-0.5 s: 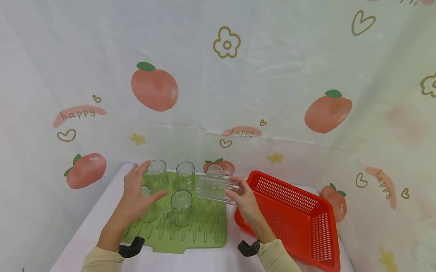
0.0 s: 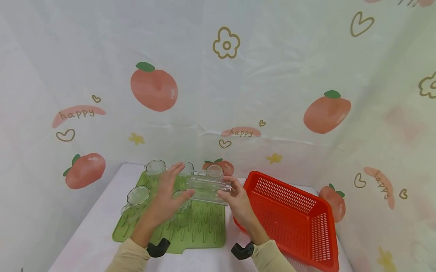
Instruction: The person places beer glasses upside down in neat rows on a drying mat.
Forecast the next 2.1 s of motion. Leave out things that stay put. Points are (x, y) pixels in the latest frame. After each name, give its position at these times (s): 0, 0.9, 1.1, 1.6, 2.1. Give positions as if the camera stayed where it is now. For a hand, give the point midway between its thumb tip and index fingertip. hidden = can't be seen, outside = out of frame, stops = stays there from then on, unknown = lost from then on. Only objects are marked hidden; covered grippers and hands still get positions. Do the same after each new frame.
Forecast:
clear glass beer mug: (206, 187) (204, 191) (203, 191) (205, 196) (207, 201)
left hand: (185, 178) (192, 182) (194, 184) (205, 191) (217, 206)
right hand: (217, 186) (211, 187) (210, 189) (214, 194) (228, 186)

